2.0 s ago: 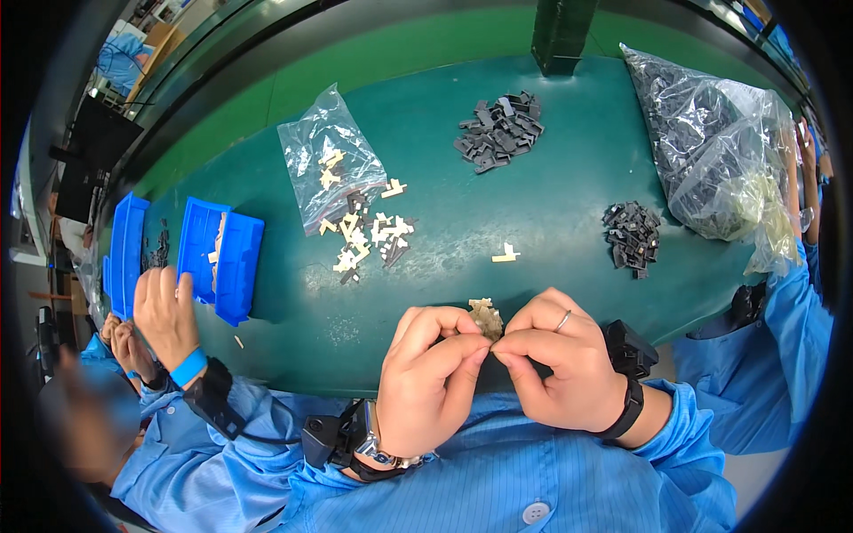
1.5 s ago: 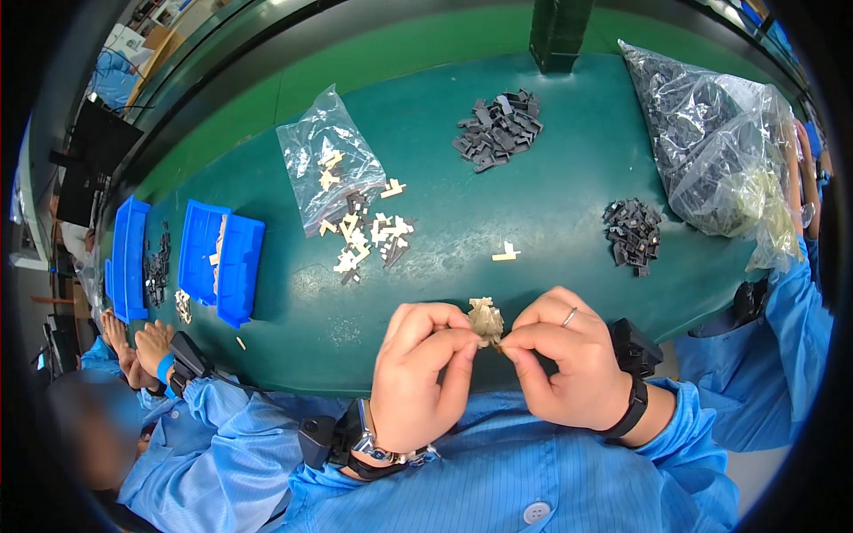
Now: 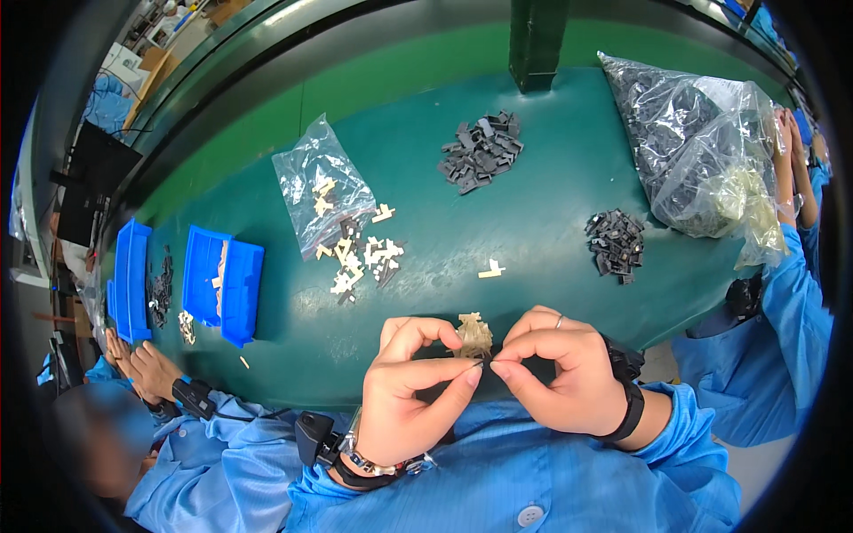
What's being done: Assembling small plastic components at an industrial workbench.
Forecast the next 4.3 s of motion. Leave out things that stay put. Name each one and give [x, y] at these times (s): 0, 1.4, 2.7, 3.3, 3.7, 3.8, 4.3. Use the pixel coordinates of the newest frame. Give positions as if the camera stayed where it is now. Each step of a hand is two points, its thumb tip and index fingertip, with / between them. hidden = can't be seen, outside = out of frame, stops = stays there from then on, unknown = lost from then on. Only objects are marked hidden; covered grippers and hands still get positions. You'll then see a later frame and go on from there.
small black adhesive piece: [486, 361] [526, 307] [504, 355] [501, 357] [503, 366] [506, 369] [513, 398]
flat dark grey plastic plate: hidden hidden [493, 359] [492, 361] [493, 371] [495, 374] [502, 400]
left hand: [473, 377]/[477, 364] [452, 203]/[453, 193] [470, 360]/[460, 369] [466, 358]/[450, 380] [473, 369]/[449, 397] [479, 373]/[439, 403] [483, 397]/[432, 415]
right hand: [497, 372]/[501, 360] [527, 321]/[532, 313] [510, 368]/[510, 364] [507, 369]/[507, 364] [511, 378]/[511, 373] [512, 381]/[512, 373] [527, 405]/[527, 389]

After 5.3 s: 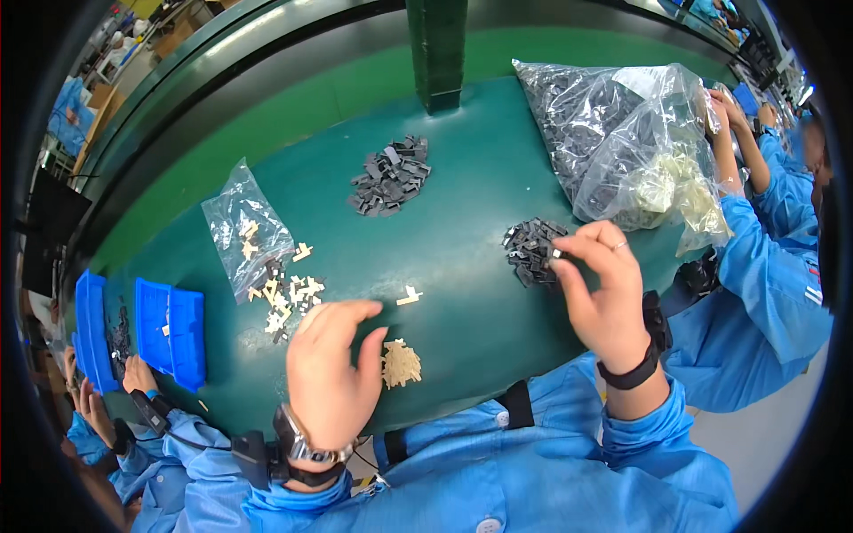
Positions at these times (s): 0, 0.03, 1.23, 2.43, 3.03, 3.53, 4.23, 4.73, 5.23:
T-shaped black piece with cream backing: [411, 297] [411, 297] [437, 358] [407, 379] [398, 368] [400, 368] [400, 374] [416, 388] [414, 384]
left hand: [370, 332]/[370, 315] [375, 328]/[375, 309] [423, 370]/[390, 327] [401, 388]/[382, 365] [379, 384]/[348, 359] [384, 382]/[352, 358] [388, 381]/[357, 358] [408, 397]/[373, 364] [408, 394]/[370, 368]
right hand: [559, 265]/[560, 246] [559, 261]/[559, 242] [455, 357]/[449, 347] [428, 388]/[414, 379] [436, 371]/[417, 360] [433, 377]/[424, 368] [427, 381]/[421, 373] [429, 398]/[421, 390] [427, 395]/[419, 390]

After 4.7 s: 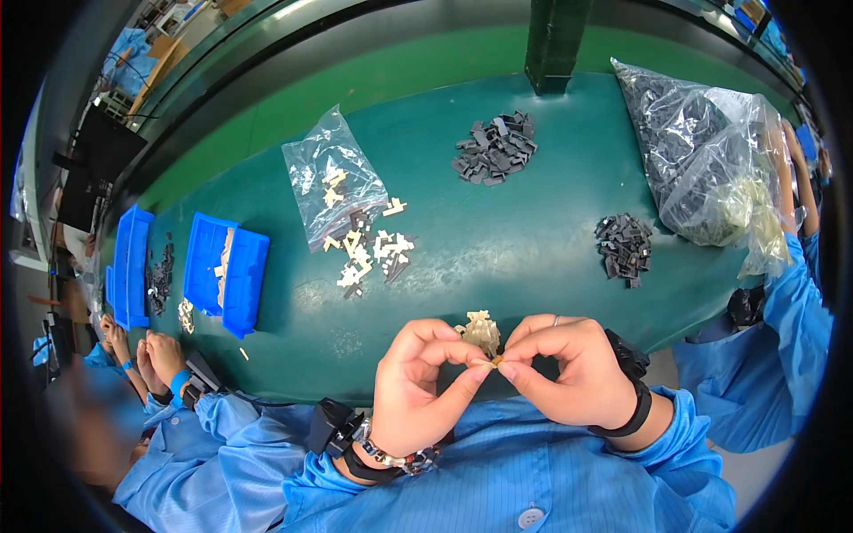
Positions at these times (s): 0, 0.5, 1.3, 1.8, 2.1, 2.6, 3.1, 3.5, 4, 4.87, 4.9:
T-shaped black piece with cream backing: [494, 362] [493, 358] [453, 350] [468, 344] [471, 342] [474, 344] [484, 362] [475, 354] [492, 368] [560, 175] [550, 166]
left hand: [480, 371]/[454, 333] [479, 368]/[449, 336] [402, 343]/[402, 328] [438, 341]/[437, 335] [444, 340]/[444, 331] [436, 343]/[434, 335] [473, 378]/[475, 356] [472, 371]/[475, 358] [484, 372]/[488, 364] [157, 336]/[159, 331] [147, 341]/[149, 336]
right hand: [504, 375]/[499, 365] [503, 372]/[498, 365] [484, 364]/[490, 363] [494, 360]/[495, 356] [496, 356]/[497, 353] [493, 367]/[495, 360] [495, 379]/[498, 365] [492, 379]/[490, 362] [499, 373]/[503, 363] [570, 180]/[584, 184] [563, 173]/[576, 175]

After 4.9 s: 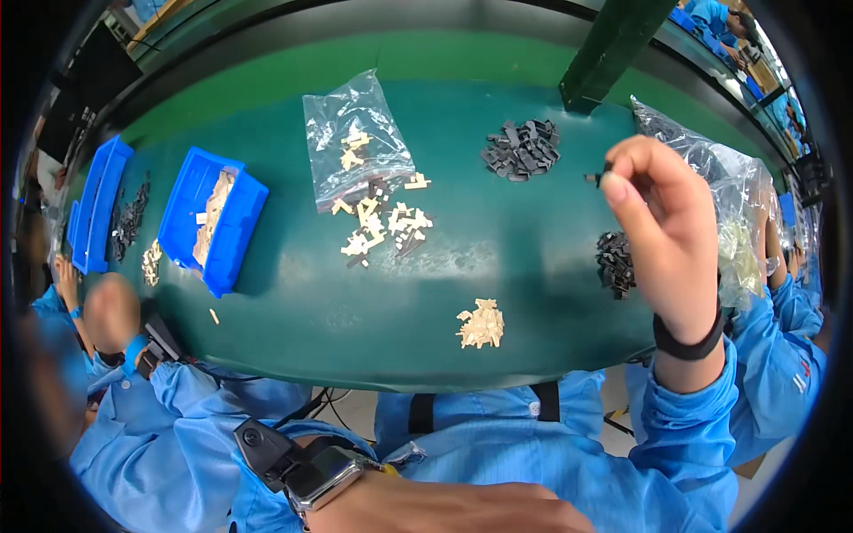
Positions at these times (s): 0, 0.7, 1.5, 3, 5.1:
T-shaped black piece with cream backing: [598, 176] [547, 113] [542, 111] [502, 330] [511, 338]
flat dark grey plastic plate: hidden hidden hidden [508, 319] [505, 336]
left hand: [109, 282]/[111, 277] [488, 386]/[522, 369] [490, 371]/[518, 351] [497, 340]/[509, 306] [491, 353]/[490, 329]
right hand: [609, 185]/[618, 190] [550, 118]/[553, 122] [547, 114]/[548, 122] [537, 371]/[545, 364] [521, 348]/[533, 343]

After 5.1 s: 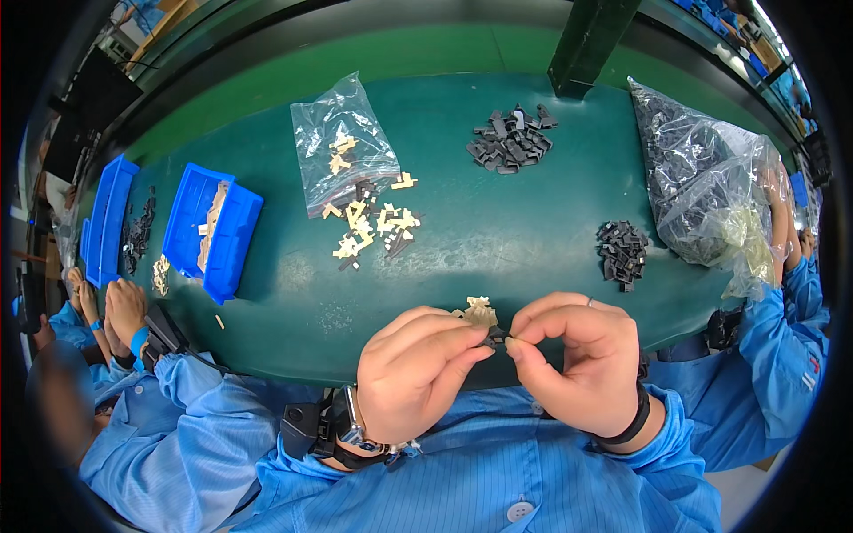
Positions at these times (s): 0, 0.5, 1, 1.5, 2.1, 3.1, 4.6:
T-shaped black piece with cream backing: [500, 338] [498, 335] [495, 336] [498, 337] [504, 344] [515, 386] [644, 261]
flat dark grey plastic plate: [493, 337] [490, 335] [488, 336] [491, 337] [499, 342] [507, 381] [643, 261]
left hand: [481, 354]/[477, 330] [482, 347]/[476, 329] [483, 350]/[477, 328] [485, 351]/[481, 332] [485, 352]/[492, 333] [490, 386]/[487, 343] [353, 275]/[346, 246]
right hand: [510, 350]/[522, 344] [511, 341]/[520, 337] [512, 344]/[517, 338] [512, 345]/[523, 340] [515, 349]/[524, 334] [521, 397]/[511, 381] [641, 286]/[642, 269]

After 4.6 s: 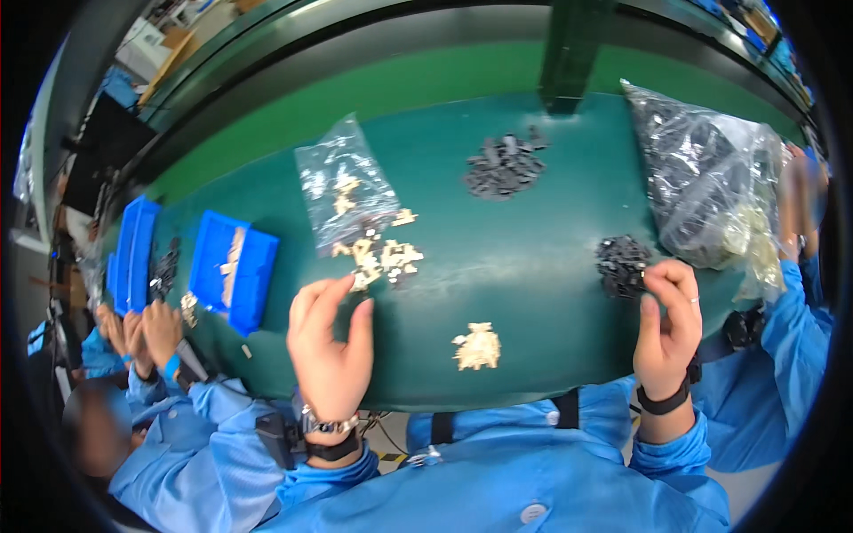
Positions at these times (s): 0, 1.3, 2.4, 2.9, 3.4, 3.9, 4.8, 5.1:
bunch of cream and black pieces: [384, 261] [396, 322] [414, 343] [414, 358] [427, 389] [440, 416] [508, 370] [655, 337]
left hand: [359, 308]/[350, 283] [403, 367]/[433, 357] [411, 360]/[449, 350] [393, 357]/[438, 347] [394, 367]/[431, 362] [411, 374]/[436, 374] [454, 344]/[543, 328] [740, 376]/[740, 234]
right hand: [642, 300]/[640, 283] [428, 279]/[391, 258] [439, 303]/[390, 275] [444, 356]/[382, 339] [451, 423]/[404, 403] [466, 433]/[409, 427] [641, 342]/[561, 300] [713, 272]/[667, 213]

